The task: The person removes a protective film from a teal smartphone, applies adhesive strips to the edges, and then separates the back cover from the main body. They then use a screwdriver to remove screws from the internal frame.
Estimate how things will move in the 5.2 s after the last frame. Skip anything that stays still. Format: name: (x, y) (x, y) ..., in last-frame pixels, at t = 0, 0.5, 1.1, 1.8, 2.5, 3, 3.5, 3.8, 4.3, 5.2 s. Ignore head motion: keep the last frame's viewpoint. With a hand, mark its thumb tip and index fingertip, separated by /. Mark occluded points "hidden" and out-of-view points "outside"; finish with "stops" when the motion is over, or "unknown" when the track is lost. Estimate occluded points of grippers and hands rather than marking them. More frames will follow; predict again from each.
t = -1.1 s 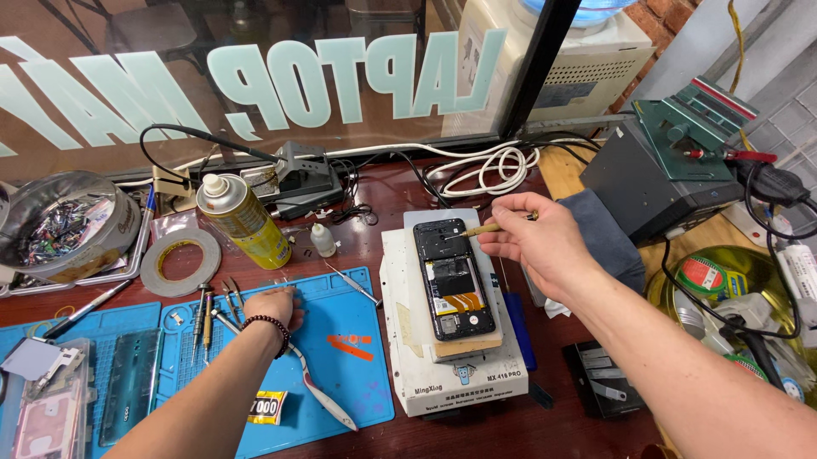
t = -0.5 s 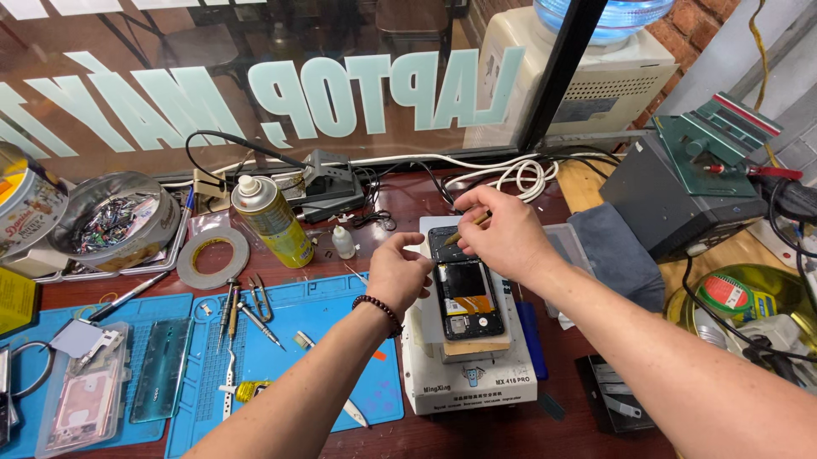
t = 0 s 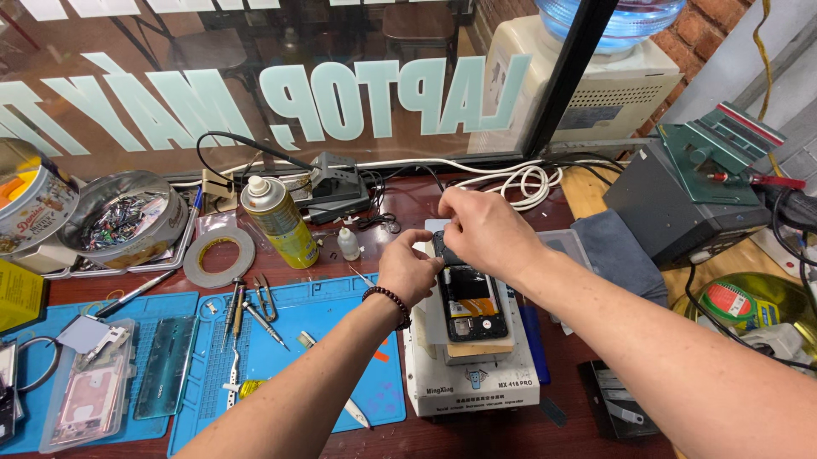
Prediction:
brass precision screwdriver: hidden hidden (439, 234) (450, 227) (462, 220) (470, 234) (460, 234) (454, 233) (443, 233) (455, 240)
left hand: (441, 264)/(432, 239) (441, 260)/(432, 242) (441, 263)/(438, 251) (436, 257)/(436, 249) (440, 258)/(439, 249) (367, 269)/(363, 274) (314, 303)/(309, 308) (329, 298)/(323, 294) (379, 252)/(380, 247) (439, 268)/(442, 261)
right hand: (453, 224)/(447, 212) (439, 217)/(420, 216) (436, 215)/(418, 209) (436, 220)/(419, 211) (454, 211)/(445, 203) (458, 224)/(453, 216) (441, 231)/(443, 221) (448, 244)/(433, 231) (444, 240)/(426, 234) (452, 238)/(437, 228)

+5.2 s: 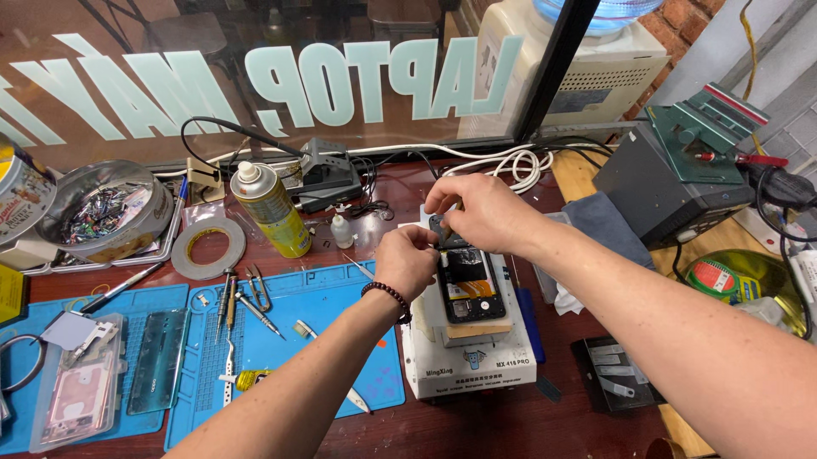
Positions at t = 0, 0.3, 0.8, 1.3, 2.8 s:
brass precision screwdriver: (452, 222) (461, 212) (464, 198) (457, 199) (442, 195)
left hand: (435, 252)/(438, 245) (436, 253)/(437, 246) (366, 234)/(364, 257) (314, 292)/(313, 295) (436, 239)/(434, 220)
right hand: (449, 220)/(433, 210) (456, 212)/(442, 201) (457, 188)/(453, 181) (448, 193)/(440, 183) (436, 190)/(428, 187)

